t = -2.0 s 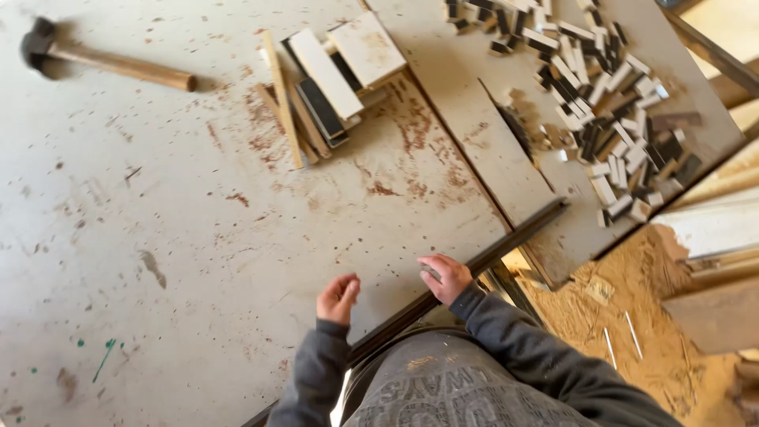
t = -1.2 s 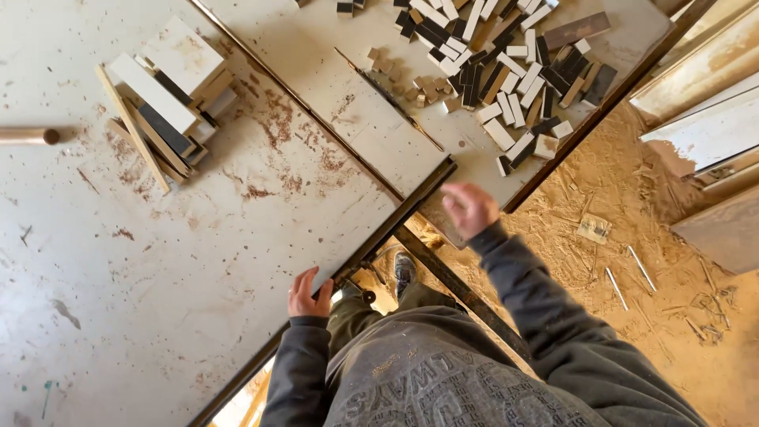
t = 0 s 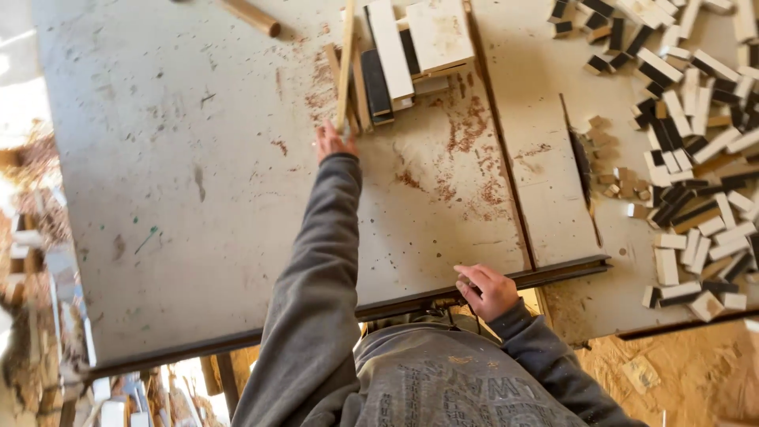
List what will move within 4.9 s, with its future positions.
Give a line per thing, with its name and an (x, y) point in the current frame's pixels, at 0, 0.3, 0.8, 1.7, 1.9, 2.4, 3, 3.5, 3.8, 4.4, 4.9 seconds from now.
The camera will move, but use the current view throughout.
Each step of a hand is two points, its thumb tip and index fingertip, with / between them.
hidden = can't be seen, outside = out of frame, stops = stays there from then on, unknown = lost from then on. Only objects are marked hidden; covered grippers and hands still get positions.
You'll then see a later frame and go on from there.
short pale wooden stick: (346, 59) (338, 76) (602, 253) (695, 116) (675, 97) (571, 81) (706, 116) (737, 174) (724, 200) (755, 246) (670, 351)
pile of small black and white wood offcuts: (694, 154) (694, 154) (694, 154) (671, 153) (743, 155) (711, 159) (722, 158) (703, 178) (707, 176) (704, 190) (702, 230)
left hand: (352, 130)/(327, 120) (329, 142)/(329, 143) (477, 274)/(480, 265) (419, 270)/(412, 257) (419, 270)/(412, 257) (419, 267)/(412, 257) (418, 266)/(413, 259) (415, 266)/(411, 260) (415, 265)/(409, 259) (413, 265)/(408, 260) (530, 303)/(537, 286)
right hand: (459, 283)/(457, 267) (473, 275)/(474, 260) (575, 263)/(578, 246) (688, 110)/(682, 112) (656, 91)/(662, 87) (561, 83)/(560, 72) (695, 115)/(693, 111) (724, 169)/(723, 165) (718, 193)/(711, 191) (740, 239)/(742, 235) (659, 369)/(661, 369)

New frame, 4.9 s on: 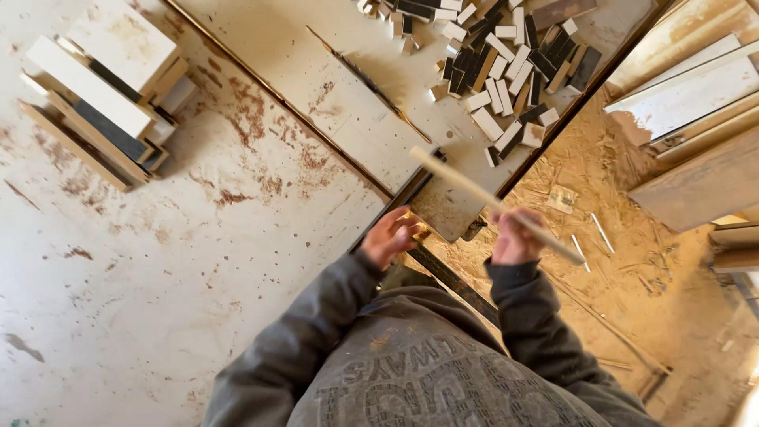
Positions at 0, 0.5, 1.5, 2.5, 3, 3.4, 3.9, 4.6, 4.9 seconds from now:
short pale wooden stick: (496, 205) (482, 233) (480, 122) (456, 38) (402, 27) (414, 10) outside (522, 99) (524, 123)
pile of small black and white wood offcuts: (498, 65) (498, 65) (507, 64) (514, 21) (516, 17) (515, 10) (526, 3) (514, 29) outside
left hand: (403, 230)/(406, 209) (447, 195)/(446, 191) (395, 199)/(385, 192) (397, 200)/(388, 194) (397, 202)/(388, 195) (396, 202)/(387, 198) (395, 200)/(386, 196) (387, 199)/(380, 201) (386, 198)/(379, 200)
right hand: (513, 217)/(515, 215) (559, 285)/(534, 261) (519, 143)/(533, 147) (501, 81)/(514, 89) (442, 53)/(457, 52) (443, 38)/(454, 39) (443, 16)/(457, 18) (555, 141)/(566, 144) (565, 153)/(573, 158)

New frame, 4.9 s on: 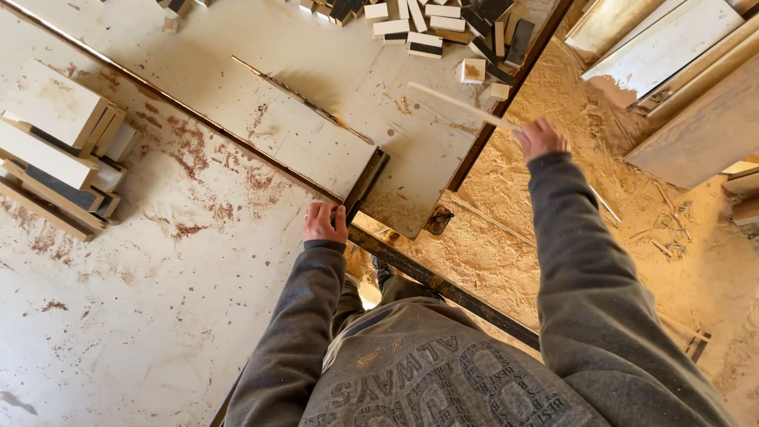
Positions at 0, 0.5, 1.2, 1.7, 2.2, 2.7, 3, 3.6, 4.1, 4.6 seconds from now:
short pale wooden stick: (466, 108) (544, 26) (357, 181) (239, 319) (145, 250) (35, 214) stops
left hand: (340, 206)/(335, 208) (336, 204)/(333, 206) (336, 213)/(327, 204) (250, 320)/(247, 311) (186, 383)/(183, 377) (123, 351)/(121, 346) (47, 275)/(16, 274) outside outside (4, 233)/outside
right hand: (514, 130)/(524, 134) (508, 70)/(506, 74) (395, 230)/(392, 231) (312, 326)/(307, 321) (195, 281)/(195, 279) (181, 324)/(165, 306) (180, 317)/(172, 311) stops

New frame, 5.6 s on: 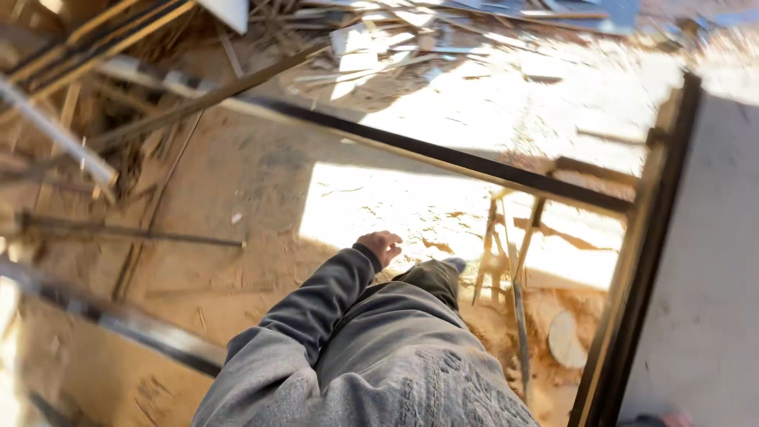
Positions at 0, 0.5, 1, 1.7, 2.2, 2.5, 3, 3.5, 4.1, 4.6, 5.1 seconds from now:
long white-faced wood strip: (53, 130) (53, 130) (53, 130) (53, 130) (53, 130) (53, 130) (53, 130) outside outside (157, 3) (138, 52)
long black-faced wood strip: hidden hidden (143, 90) (143, 90) (143, 90) (143, 90) (143, 90) (143, 90) (143, 90) (119, 126) (126, 124)
left hand: (402, 247)/(403, 240) (329, 185)/(344, 180) (134, 147)/(169, 114) (195, 178)/(190, 183) (118, 169)/(117, 175) (98, 171)/(97, 172) (94, 195)/(95, 199) (83, 197)/(86, 199) (103, 118)/(112, 120) (75, 105)/(91, 112) (63, 103)/(71, 105)
right hand: (691, 412)/(711, 416) (412, 209)/(417, 185) (201, 112)/(205, 118) (230, 95)/(234, 105) (202, 100)/(205, 107) (155, 114)/(160, 119) (117, 149)/(121, 137) (61, 128)/(66, 121) (169, 56)/(183, 53) (238, 119)/(254, 117) (201, 144)/(216, 139)

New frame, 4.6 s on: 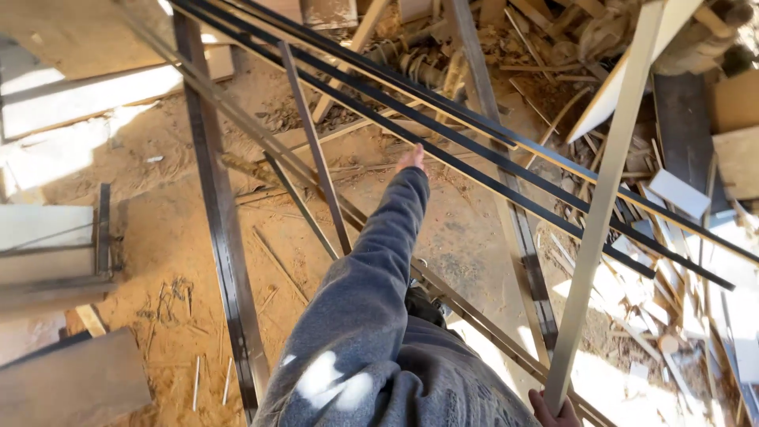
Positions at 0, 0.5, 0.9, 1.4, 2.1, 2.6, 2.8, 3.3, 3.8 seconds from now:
long white-faced wood strip: (605, 196) (525, 186) (550, 197) (600, 202) (584, 173) (639, 249) (649, 312) outside outside
long black-faced wood strip: (409, 139) (418, 151) (454, 142) (469, 152) (465, 155) (493, 159) (514, 184) (635, 335) outside
long black-faced wood strip: (445, 130) (445, 130) (483, 142) (482, 143) (471, 137) (484, 140) stops
left hand: (422, 143)/(423, 155) (419, 136)/(419, 138) (461, 130)/(455, 122) (468, 131)/(481, 141) (478, 125)/(478, 139) (548, 146)/(534, 157) (583, 182)/(562, 198) outside outside
right hand: (534, 389)/(543, 394) (488, 388)/(500, 385) (484, 376)/(495, 370) (500, 380)/(509, 377) (521, 361)/(527, 361) (515, 390)/(523, 390) (500, 420)/(507, 424) outside outside

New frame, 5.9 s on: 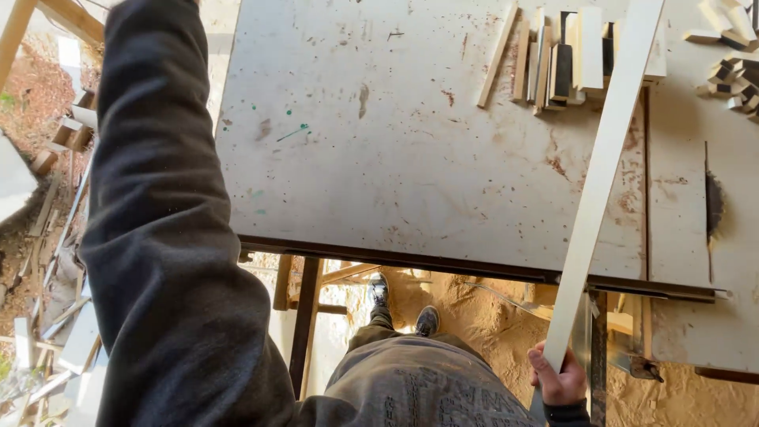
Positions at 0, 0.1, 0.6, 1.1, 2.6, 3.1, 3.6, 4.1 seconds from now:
long white-faced wood strip: (605, 160) (590, 153) (543, 133) (547, 112) (430, 109) (373, 121) (340, 120) (307, 119)
long black-faced wood strip: hidden hidden (239, 121) (258, 145) (254, 136) stops
right hand: (534, 354)/(538, 352) (524, 346)/(528, 344) (504, 334)/(508, 336) (523, 299)/(527, 300) (472, 254)/(479, 256) (526, 207)/(533, 196) (451, 175)/(457, 148) (481, 250)/(487, 227)

